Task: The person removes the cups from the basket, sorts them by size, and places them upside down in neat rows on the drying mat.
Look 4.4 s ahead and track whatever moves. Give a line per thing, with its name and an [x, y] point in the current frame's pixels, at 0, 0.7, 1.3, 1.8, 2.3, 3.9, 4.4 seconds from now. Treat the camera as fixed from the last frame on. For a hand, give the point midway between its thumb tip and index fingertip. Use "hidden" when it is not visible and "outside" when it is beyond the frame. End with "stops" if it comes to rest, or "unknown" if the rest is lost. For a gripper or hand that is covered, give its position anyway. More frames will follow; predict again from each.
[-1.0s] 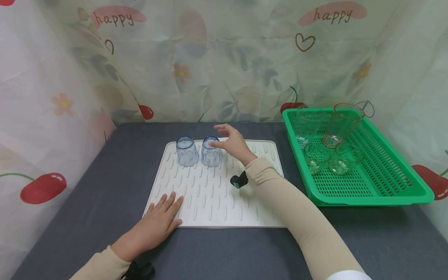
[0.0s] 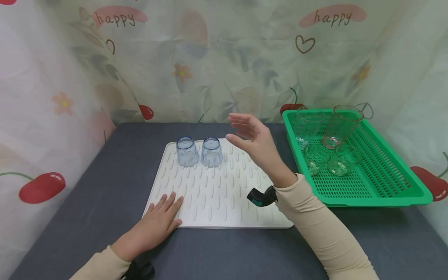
right hand: [230, 127] [295, 118] [318, 116] [316, 126] [309, 137] [306, 152] [313, 147]

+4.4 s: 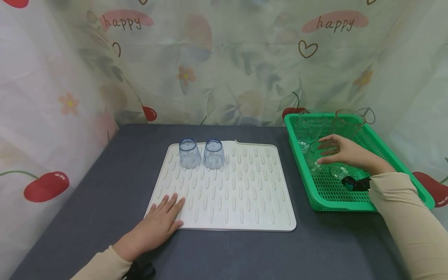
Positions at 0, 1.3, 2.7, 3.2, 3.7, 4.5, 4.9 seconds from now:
green glass tumbler: [319, 157] [291, 152] [241, 199] [242, 200] [242, 198] stops
left hand: [185, 208] [196, 178] [236, 198] [237, 198] [234, 195] stops
right hand: [314, 150] [289, 145] [237, 196] [238, 197] [244, 193] [240, 200] [241, 202]

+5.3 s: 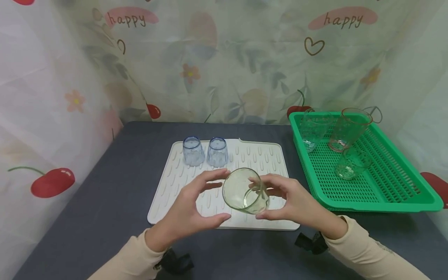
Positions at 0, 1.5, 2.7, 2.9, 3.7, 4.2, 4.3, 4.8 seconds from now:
green glass tumbler: [246, 191] [250, 164] [245, 152] stops
left hand: [228, 191] [188, 190] [188, 202] [188, 203] unknown
right hand: [251, 196] [252, 156] [243, 144] [242, 144] [239, 145] stops

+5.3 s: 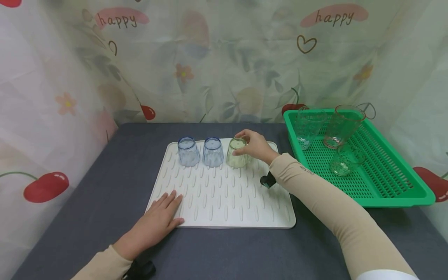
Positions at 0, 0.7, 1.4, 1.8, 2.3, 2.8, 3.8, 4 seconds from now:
right hand: [234, 146] [234, 146] [233, 146] [233, 142] [238, 123] [257, 104] [333, 104] [344, 105]

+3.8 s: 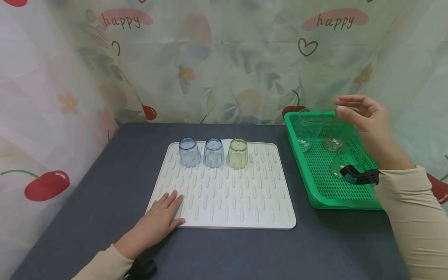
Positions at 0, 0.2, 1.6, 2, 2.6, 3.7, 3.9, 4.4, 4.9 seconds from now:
green glass tumbler: [344, 163] [344, 163] [344, 163] [344, 163] [346, 161] [339, 154] [338, 151] [328, 139] [309, 134]
right hand: [333, 106] [344, 107] [341, 140] [341, 148] [340, 155] [332, 146] [331, 141] [324, 130] [310, 127]

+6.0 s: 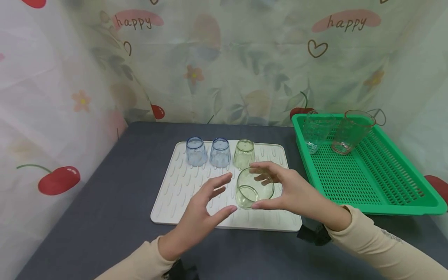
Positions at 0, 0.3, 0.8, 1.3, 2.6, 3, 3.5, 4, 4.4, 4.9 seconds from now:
green glass tumbler: [253, 188] [249, 196] [248, 200] [247, 202] [247, 205] [245, 201] [259, 181] [272, 165] [275, 151] [273, 145]
left hand: [233, 190] [238, 194] [241, 198] [240, 198] [239, 201] [237, 198] [223, 187] [201, 183] [191, 187] [187, 192]
right hand: [250, 184] [244, 192] [243, 196] [245, 197] [246, 208] [250, 205] [265, 187] [277, 166] [278, 148] [277, 140]

